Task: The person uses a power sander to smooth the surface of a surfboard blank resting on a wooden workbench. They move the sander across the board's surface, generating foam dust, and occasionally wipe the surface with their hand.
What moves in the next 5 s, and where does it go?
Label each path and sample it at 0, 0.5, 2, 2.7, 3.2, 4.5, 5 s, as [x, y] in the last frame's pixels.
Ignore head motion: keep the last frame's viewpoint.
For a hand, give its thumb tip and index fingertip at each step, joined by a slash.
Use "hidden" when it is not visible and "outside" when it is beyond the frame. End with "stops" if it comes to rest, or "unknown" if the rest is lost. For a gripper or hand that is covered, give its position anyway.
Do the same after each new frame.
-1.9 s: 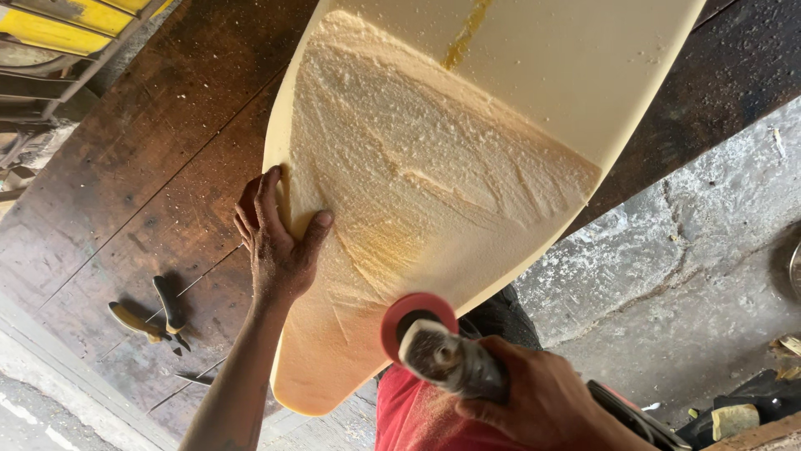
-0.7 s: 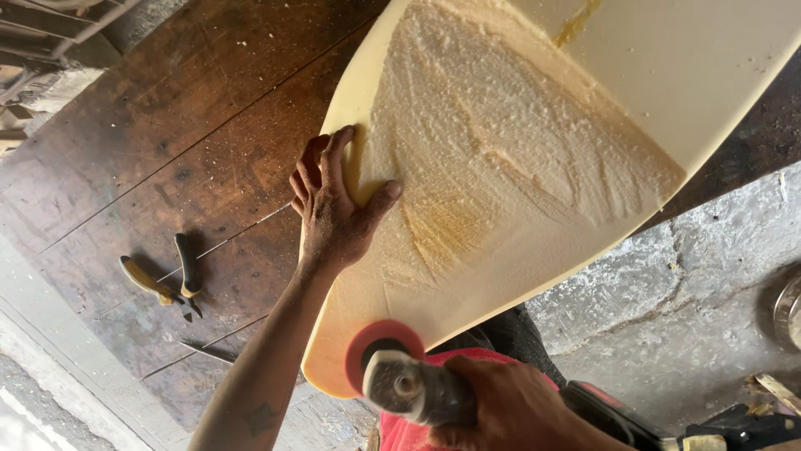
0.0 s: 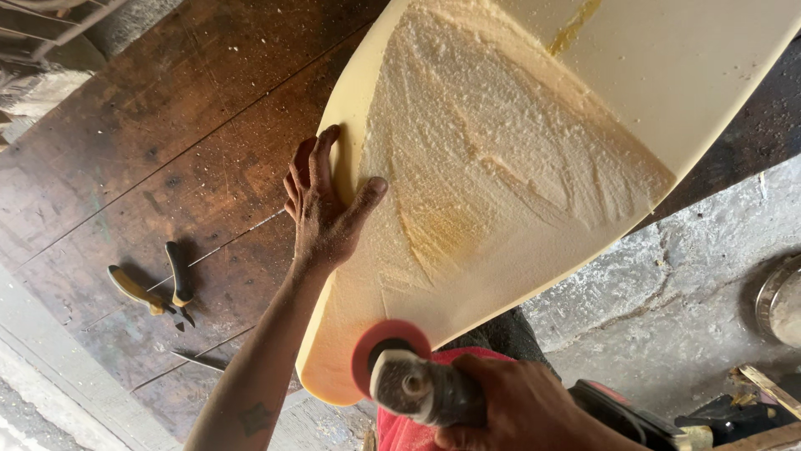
pale yellow foam blank: [503, 140] [514, 138] [523, 137] [523, 134] [524, 136] [521, 146] [518, 133]
power sander with red disc: [417, 381] [457, 328] [386, 402] [429, 336] [397, 375] [411, 331] [537, 277]
left hand: [380, 183]/[331, 129] [363, 167]/[330, 120] [345, 130]/[329, 100] [346, 130]/[333, 95] [347, 132]/[333, 98] [354, 138]/[340, 106] [350, 136]/[340, 106]
right hand: [442, 436]/[445, 375] [465, 386]/[480, 329] [415, 446]/[423, 393] [446, 393]/[463, 343] [418, 428]/[428, 369] [425, 385]/[438, 329] [544, 350]/[566, 296]

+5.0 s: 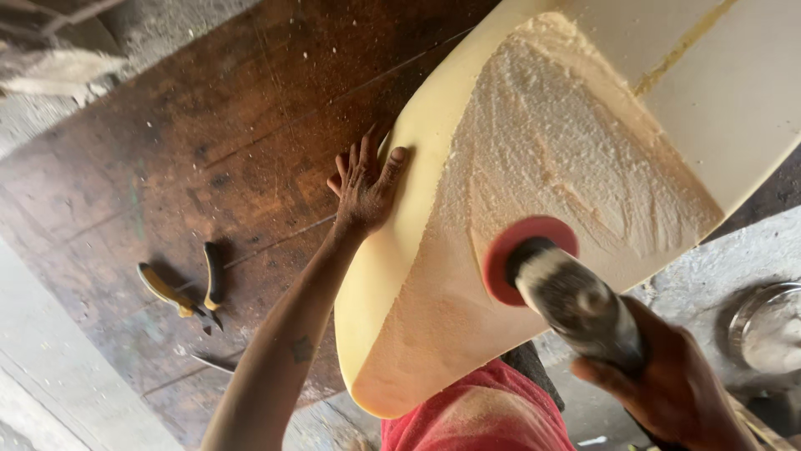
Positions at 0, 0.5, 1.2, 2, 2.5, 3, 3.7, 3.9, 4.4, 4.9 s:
pale yellow foam blank: [563, 160] [569, 165] [402, 141] [472, 159] [496, 192] [464, 192] [480, 195] [485, 196] [490, 195] [493, 190]
power sander with red disc: [572, 298] [638, 412] [733, 437] [716, 436] [596, 363] [579, 363] [523, 363] [521, 363] [573, 343] [646, 298]
left hand: [407, 150]/[386, 118] [566, 51]/outside [282, 123]/[268, 120] [464, 260]/[466, 247] [433, 253]/[415, 223] [340, 112]/[290, 89] [464, 139]/[444, 91] [461, 142]/[445, 93] [461, 144]/[438, 94] [457, 145]/[432, 99]
right hand: [581, 369]/[598, 317] [618, 356]/[637, 333] [684, 393]/[708, 361] outside/[710, 426] [589, 411]/[603, 372] [569, 413]/[586, 373] [530, 415]/[543, 371] [529, 420]/[538, 369] [579, 394]/[589, 355] [651, 350]/[656, 326]

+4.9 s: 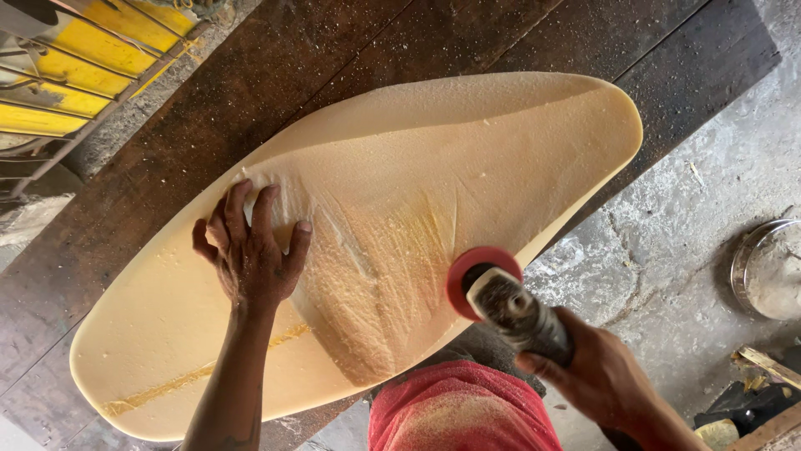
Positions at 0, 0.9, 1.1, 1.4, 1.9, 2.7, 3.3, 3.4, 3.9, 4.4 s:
power sander with red disc: [513, 307] [422, 388] [437, 377] [458, 352] [588, 236] [427, 367] [522, 273] [497, 299] [423, 377] [555, 264]
right hand: [515, 358]/[537, 329] [436, 438]/[440, 374] [444, 427]/[459, 374] [465, 398]/[486, 359] [584, 285]/[600, 270] [439, 414]/[454, 366] [513, 322]/[543, 296] [493, 353]/[522, 317] [434, 423]/[446, 367] [541, 311]/[567, 291]

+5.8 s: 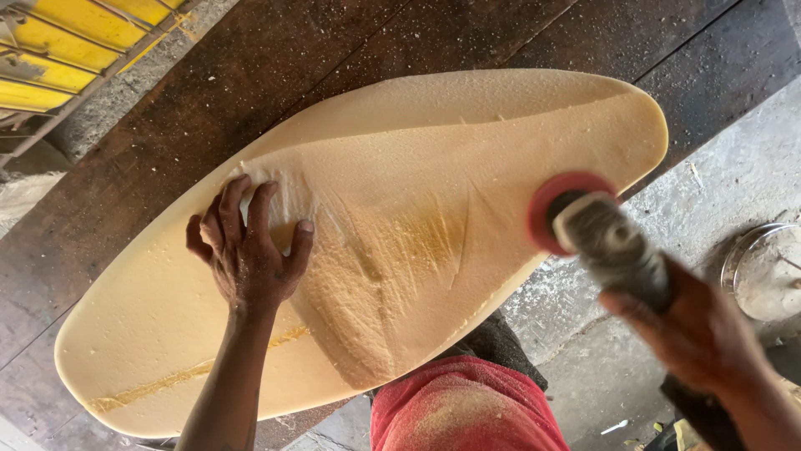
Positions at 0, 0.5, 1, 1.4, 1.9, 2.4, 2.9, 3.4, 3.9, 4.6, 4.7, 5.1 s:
power sander with red disc: [603, 241] [453, 367] [573, 265] [640, 237] [446, 383] [526, 306] [537, 293] [408, 384] [453, 333] [448, 345] [458, 337] [516, 271]
right hand: [605, 296]/[623, 281] [464, 415]/[479, 363] [585, 324]/[594, 298] [638, 298]/[651, 292] [459, 434]/[470, 373] [533, 362]/[553, 328] [544, 347]/[562, 310] [425, 434]/[430, 376] [460, 385]/[481, 338] [458, 397]/[472, 345] [469, 388]/[486, 338] [514, 335]/[541, 301]

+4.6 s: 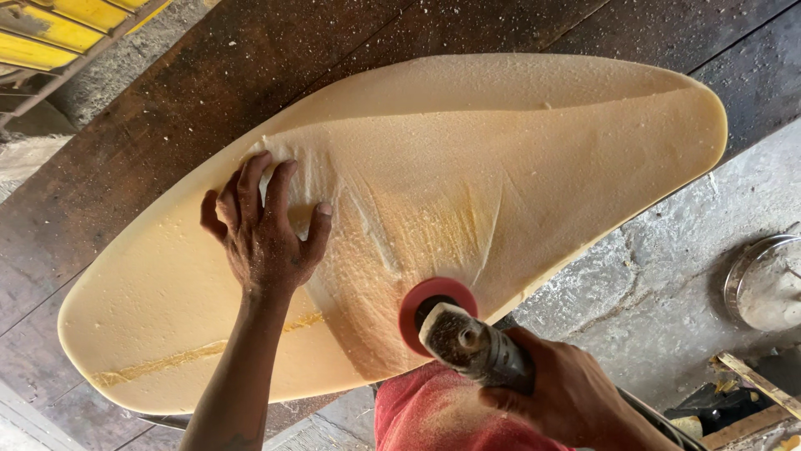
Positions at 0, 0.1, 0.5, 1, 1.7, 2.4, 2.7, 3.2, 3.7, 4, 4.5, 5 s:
power sander with red disc: [467, 341] [477, 333] [542, 269] [434, 375] [462, 342] [452, 346] [476, 324] [505, 297] [442, 358] [456, 347] [568, 260] [425, 362]
right hand: [476, 395]/[491, 342] [488, 387]/[505, 336] [537, 335]/[565, 301] [449, 427]/[451, 358] [473, 398]/[483, 340] [466, 396]/[478, 340] [492, 378]/[505, 328] [517, 349]/[536, 306] [460, 412]/[469, 351] [468, 401]/[481, 343] [562, 318]/[581, 283] [438, 409]/[448, 347]

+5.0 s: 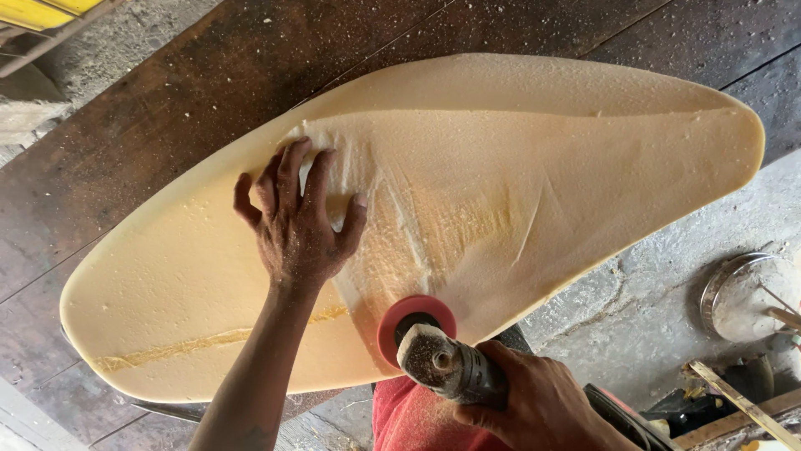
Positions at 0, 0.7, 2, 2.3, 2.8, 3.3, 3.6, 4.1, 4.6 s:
pale yellow foam blank: [407, 228] [406, 229] [405, 228] [404, 228] [400, 228] [398, 232] [396, 237] [391, 251] [395, 251]
power sander with red disc: [443, 362] [486, 317] [448, 353] [475, 313] [527, 274] [576, 335] [535, 359] [446, 379] [460, 359]
left hand: [356, 193]/[327, 152] [357, 196]/[328, 155] [357, 197]/[329, 158] [357, 195]/[329, 160] [352, 193]/[328, 157] [343, 130]/[313, 116] [393, 116]/[345, 68] [368, 174]/[328, 104] [390, 181]/[363, 118]
right hand: [457, 410]/[465, 348] [496, 370]/[509, 313] [460, 400]/[480, 350] [491, 365]/[501, 306] [529, 330]/[549, 288] [563, 385]/[593, 342] [527, 414]/[549, 363] [450, 434]/[467, 376] [457, 411]/[479, 357]

